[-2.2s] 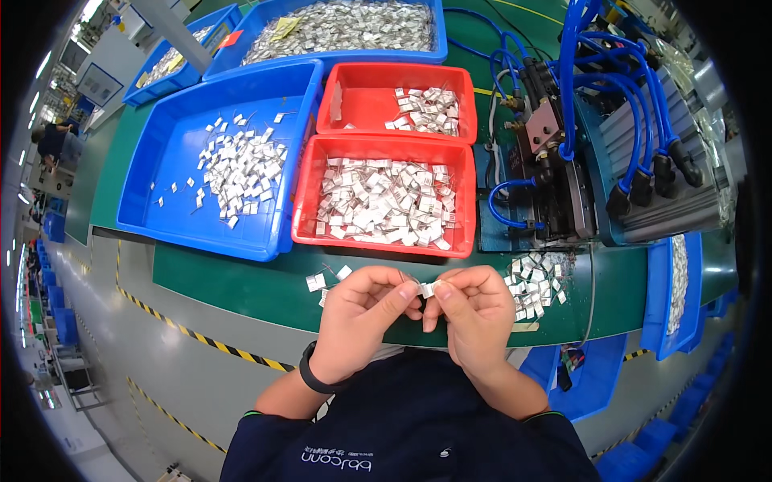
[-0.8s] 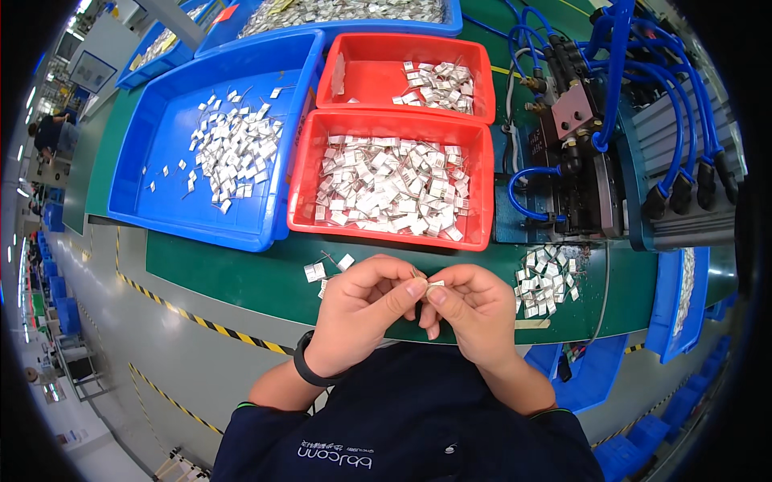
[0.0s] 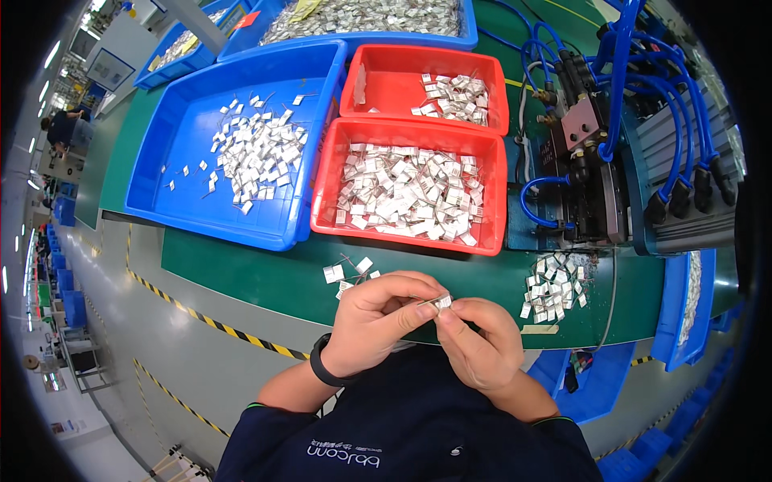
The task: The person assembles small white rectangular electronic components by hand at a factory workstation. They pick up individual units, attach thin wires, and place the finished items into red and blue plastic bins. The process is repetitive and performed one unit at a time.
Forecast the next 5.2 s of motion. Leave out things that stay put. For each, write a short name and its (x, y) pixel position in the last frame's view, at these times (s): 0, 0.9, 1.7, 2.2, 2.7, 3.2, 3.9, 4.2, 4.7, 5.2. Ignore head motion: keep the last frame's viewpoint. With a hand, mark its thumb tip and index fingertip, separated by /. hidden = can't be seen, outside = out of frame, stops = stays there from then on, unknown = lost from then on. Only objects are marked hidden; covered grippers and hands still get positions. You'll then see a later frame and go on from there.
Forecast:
small white wired component: (443, 302) (437, 305) (345, 268) (310, 126) (310, 126) (310, 126) hidden hidden hidden hidden
small white wired component: hidden hidden (370, 285) (373, 278) (399, 286) (414, 285) (418, 302) (419, 295) stops
small white wired component: (329, 275) (329, 275) (330, 275) (331, 275) (329, 279) (371, 292) hidden hidden hidden hidden
left hand: (427, 310)/(432, 295) (421, 312)/(426, 299) (318, 263)/(315, 262) (327, 287)/(328, 265) (330, 288)/(332, 263) (375, 300)/(377, 285) (400, 293)/(407, 286) (404, 295)/(410, 287) stops
right hand: (439, 324)/(442, 312) (435, 325)/(440, 317) (407, 325)/(428, 302) (384, 292)/(389, 271) (420, 299)/(417, 286) (414, 293)/(427, 279) (431, 301)/(429, 287) (432, 296)/(426, 283) (428, 298)/(426, 282) (423, 304)/(432, 299)

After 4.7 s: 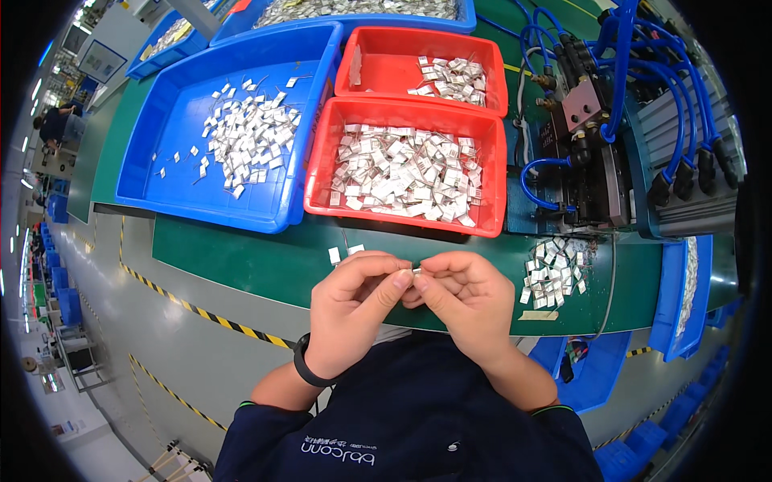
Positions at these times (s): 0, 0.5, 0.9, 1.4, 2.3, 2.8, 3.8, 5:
small white wired component: (416, 272) (414, 276) (416, 283) (418, 289) (418, 296) (418, 297) (485, 317) (540, 308)
left hand: (400, 280)/(404, 268) (400, 283)/(401, 270) (402, 287)/(401, 277) (401, 290)/(405, 280) (405, 293)/(407, 285) (402, 290)/(404, 282) (468, 305)/(475, 291) (530, 294)/(533, 284)
right hand: (426, 282)/(423, 266) (421, 288)/(431, 283) (419, 299)/(431, 292) (422, 303)/(431, 296) (425, 298)/(431, 287) (425, 308)/(428, 299) (492, 306)/(476, 312) (531, 308)/(526, 310)

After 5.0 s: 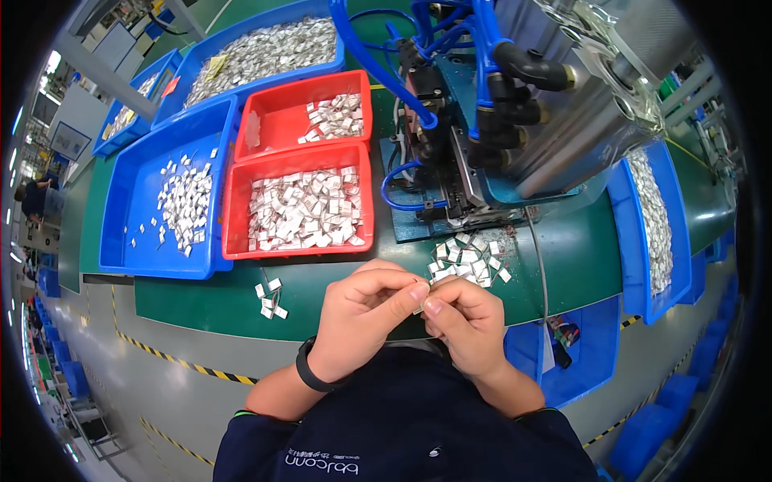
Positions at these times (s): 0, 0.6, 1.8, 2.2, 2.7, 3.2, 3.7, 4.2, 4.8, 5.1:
small white wired component: (421, 305) (439, 300) (479, 241) (478, 240) (471, 263) (436, 294) (433, 297) (431, 350) (433, 322) (425, 320)
left hand: (419, 294)/(423, 284) (438, 286)/(442, 279) (391, 304)/(388, 294) (389, 303)/(387, 294) (399, 303)/(403, 289) (432, 275)/(436, 265) (427, 276)/(433, 267) (347, 235)/(357, 262) (412, 297)/(418, 283) (417, 303)/(422, 291)
right hand: (430, 307)/(427, 310) (446, 301)/(447, 303) (482, 235)/(480, 246) (484, 235)/(481, 247) (476, 261)/(470, 269) (450, 289)/(441, 297) (445, 295)/(441, 298) (435, 346)/(440, 345) (444, 313)/(440, 320) (437, 312)/(435, 317)

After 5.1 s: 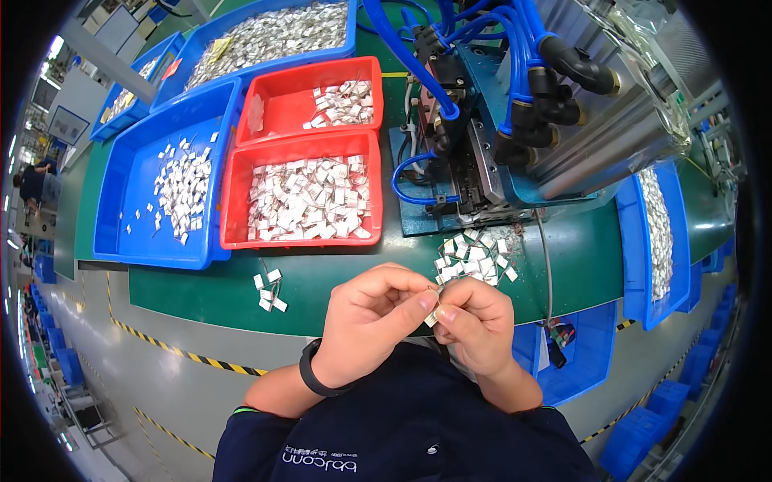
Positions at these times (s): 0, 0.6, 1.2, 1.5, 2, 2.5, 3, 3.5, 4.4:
small white wired component: (432, 318) (436, 307) (445, 309) (449, 312) (490, 260) (490, 239) (489, 236) (489, 239) (440, 290)
left hand: (425, 301)/(431, 289) (427, 300)/(430, 289) (431, 297)/(433, 286) (431, 295)/(438, 270) (425, 310)/(428, 288) (406, 314)/(411, 300) (409, 313)/(411, 298) (404, 311)/(409, 299) (422, 301)/(427, 293)
right hand: (445, 310)/(441, 315) (440, 309)/(446, 307) (454, 306)/(455, 310) (461, 306)/(458, 312) (492, 260)/(489, 268) (494, 236)/(490, 246) (495, 232)/(490, 243) (495, 237)/(491, 243) (445, 285)/(444, 275)

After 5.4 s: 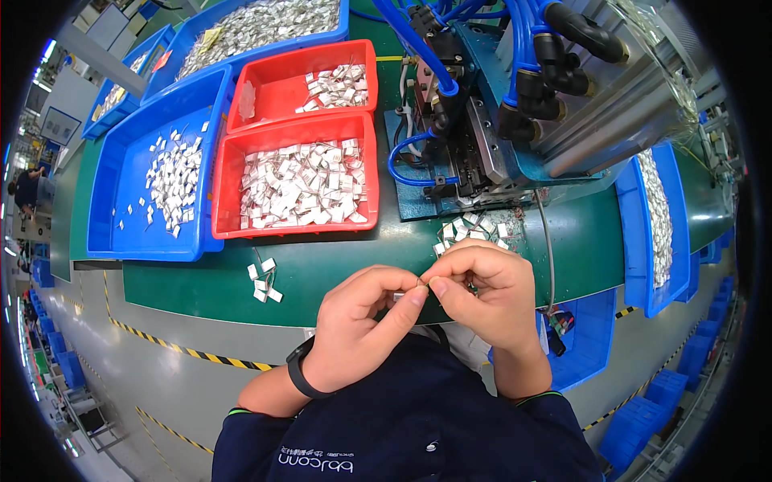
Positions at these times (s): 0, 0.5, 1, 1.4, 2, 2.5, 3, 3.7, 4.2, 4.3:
small white wired component: (398, 296) (386, 307) (386, 313) (379, 320) (376, 318) (379, 324) (373, 321) (380, 324) (363, 328) (366, 327)
left hand: (412, 296)/(415, 289) (412, 309)/(404, 306) (411, 318)/(406, 312) (403, 329)/(397, 327) (399, 326)/(397, 324) (404, 334)/(400, 334) (398, 330)/(394, 329) (400, 336)/(395, 335) (387, 340)/(383, 340) (389, 340)/(385, 340)
right hand: (434, 283)/(435, 278) (440, 305)/(439, 297) (435, 319)/(436, 310) (445, 323)/(444, 317) (425, 330)/(421, 322) (428, 339)/(428, 332) (426, 309)/(423, 297) (426, 333)/(427, 322) (445, 305)/(449, 298) (438, 309)/(440, 301)

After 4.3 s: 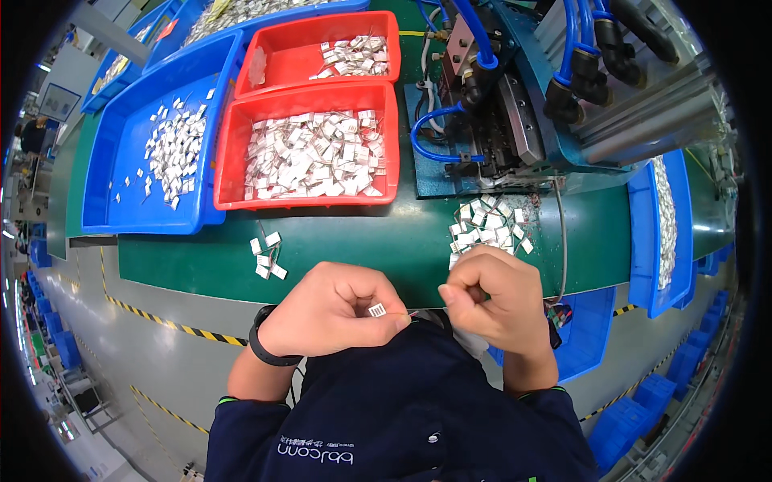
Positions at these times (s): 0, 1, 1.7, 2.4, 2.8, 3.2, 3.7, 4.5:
small white wired component: (378, 310) (382, 318) (352, 308) (354, 305) (352, 276) hidden hidden hidden
left hand: (401, 324)/(396, 324) (401, 328)/(395, 327) (377, 320)/(373, 317) (378, 310)/(379, 310) (366, 280)/(379, 279) (380, 306)/(389, 309) (240, 271)/(218, 246) (263, 258)/(262, 250)
right hand: (453, 293)/(457, 285) (428, 322)/(432, 314) (428, 287)/(423, 276) (401, 301)/(406, 292) (417, 276)/(412, 264) (390, 283)/(387, 280) (366, 259)/(369, 243) (287, 243)/(299, 233)

